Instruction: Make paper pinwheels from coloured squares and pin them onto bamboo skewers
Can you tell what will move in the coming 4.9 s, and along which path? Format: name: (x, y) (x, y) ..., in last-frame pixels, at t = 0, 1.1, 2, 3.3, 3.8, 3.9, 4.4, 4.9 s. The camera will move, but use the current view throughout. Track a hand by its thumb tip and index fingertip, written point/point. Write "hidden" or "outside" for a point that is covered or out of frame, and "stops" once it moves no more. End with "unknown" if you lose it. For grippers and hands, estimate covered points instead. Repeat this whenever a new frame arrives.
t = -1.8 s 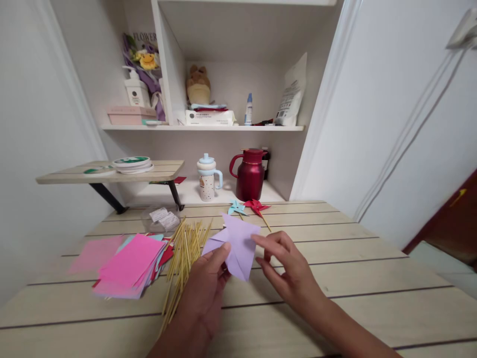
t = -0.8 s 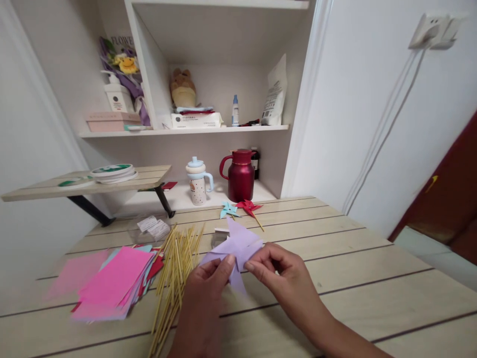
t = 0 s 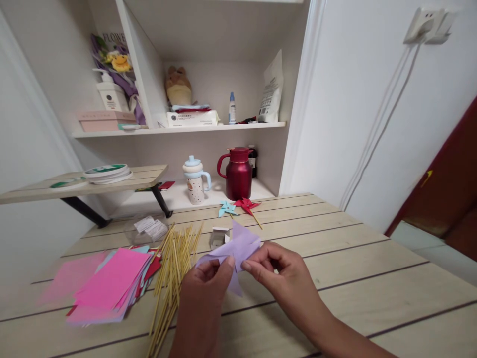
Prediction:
purple paper pinwheel: (236, 252) (254, 268) (258, 241) (220, 252) (217, 253) (222, 252) (230, 251) (237, 251)
left hand: (235, 257)/(235, 262) (243, 270)/(245, 275) (234, 255)/(234, 249) (216, 250)/(223, 258) (216, 248)/(223, 258) (220, 250)/(225, 263) (232, 255)/(234, 258) (237, 259)/(236, 257)
right hand: (243, 262)/(254, 274) (252, 270)/(256, 268) (260, 238)/(257, 236) (257, 239)/(249, 237) (244, 271)/(230, 266) (244, 270)/(233, 271) (246, 262)/(243, 266) (246, 261)/(248, 268)

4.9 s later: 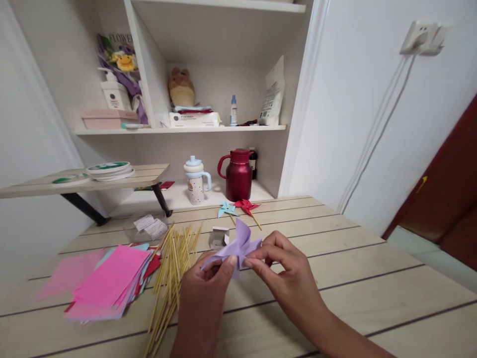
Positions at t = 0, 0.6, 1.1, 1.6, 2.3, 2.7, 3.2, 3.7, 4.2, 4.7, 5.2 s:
purple paper pinwheel: (238, 249) (241, 249) (241, 248) (240, 252) (238, 257) (239, 257) (244, 257) (243, 252) (250, 247) (246, 255) (245, 257)
right hand: (247, 259)/(249, 265) (247, 259)/(249, 266) (248, 257)/(248, 258) (257, 242)/(251, 224) (242, 274)/(247, 226) (241, 272)/(243, 232) (244, 270)/(243, 265) (247, 258)/(247, 257) (252, 252)/(249, 250) (247, 263)/(248, 261) (245, 267)/(246, 264)

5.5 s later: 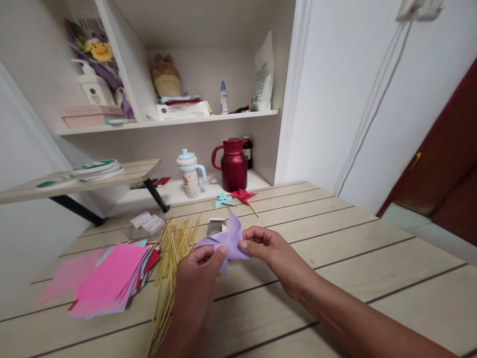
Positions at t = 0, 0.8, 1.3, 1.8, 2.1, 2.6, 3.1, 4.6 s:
purple paper pinwheel: (227, 243) (202, 231) (201, 233) (204, 237) (205, 237) (210, 237) (212, 237) (216, 238)
left hand: (229, 247)/(228, 251) (203, 236)/(202, 236) (204, 238)/(204, 240) (209, 239)/(209, 242) (210, 240)/(210, 243) (214, 241)/(213, 242) (214, 241)/(212, 243) (219, 242)/(217, 244)
right hand: (239, 244)/(241, 245) (240, 251)/(236, 248) (244, 258)/(242, 262) (238, 259)/(237, 257) (243, 256)/(240, 261) (252, 282)/(255, 280) (247, 277)/(252, 274) (255, 280)/(255, 279)

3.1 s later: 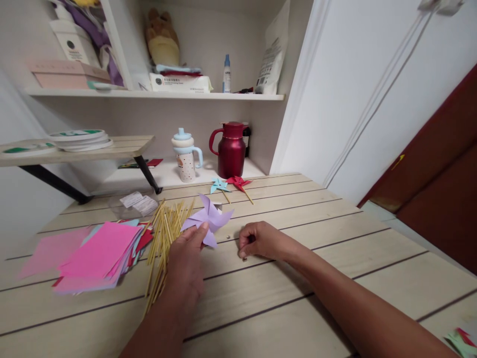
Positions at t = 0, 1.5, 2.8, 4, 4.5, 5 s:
purple paper pinwheel: (209, 219) (213, 220) (226, 223) (226, 222) (229, 221) (231, 220)
left hand: (211, 223)/(208, 224) (216, 224)/(213, 226) (225, 228)/(223, 236) (226, 229)/(226, 236) (229, 230)/(227, 237) (230, 232)/(229, 235)
right hand: (240, 257)/(245, 255) (249, 260)/(248, 259) (237, 229)/(239, 233) (237, 232)/(240, 236) stops

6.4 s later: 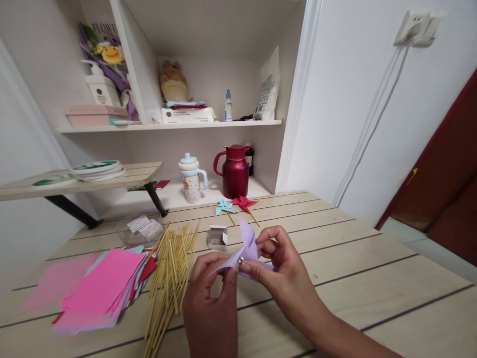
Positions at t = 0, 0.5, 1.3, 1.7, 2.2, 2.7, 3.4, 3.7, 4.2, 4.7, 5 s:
purple paper pinwheel: (244, 252) (244, 253) (249, 267) (252, 282) (256, 278) (248, 252) (251, 285) (254, 290) (258, 247) (274, 224) (273, 227)
left hand: (235, 261)/(238, 263) (234, 264)/(236, 264) (232, 272)/(245, 268) (225, 284)/(243, 272) (232, 280)/(248, 271) (237, 259)/(235, 264) (229, 280)/(243, 270) (228, 284)/(245, 275) (234, 267)/(233, 246) (192, 247)/(197, 240) (249, 280)/(260, 273)
right hand: (241, 262)/(258, 245) (239, 267)/(240, 255) (244, 265)/(249, 264) (253, 267)/(256, 271) (255, 262)/(257, 268) (244, 259)/(246, 246) (256, 265)/(254, 270) (260, 265)/(255, 273) (260, 241)/(261, 242) (271, 225)/(273, 223) (270, 228)/(271, 226)

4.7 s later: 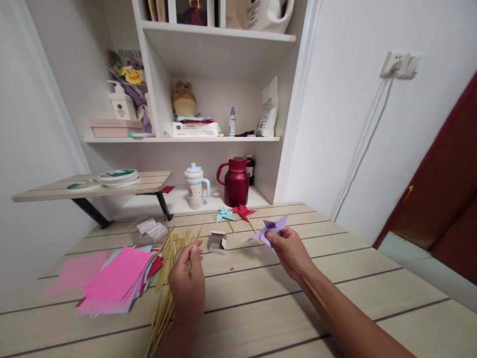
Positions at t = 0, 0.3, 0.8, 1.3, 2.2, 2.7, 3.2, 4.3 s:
left hand: (198, 247)/(202, 242) (244, 276)/(253, 271) (223, 356)/outside (136, 339)/(144, 319) (172, 283)/(166, 294) (174, 290)/(166, 292) (166, 284)/(166, 294) (147, 310)/(167, 300)

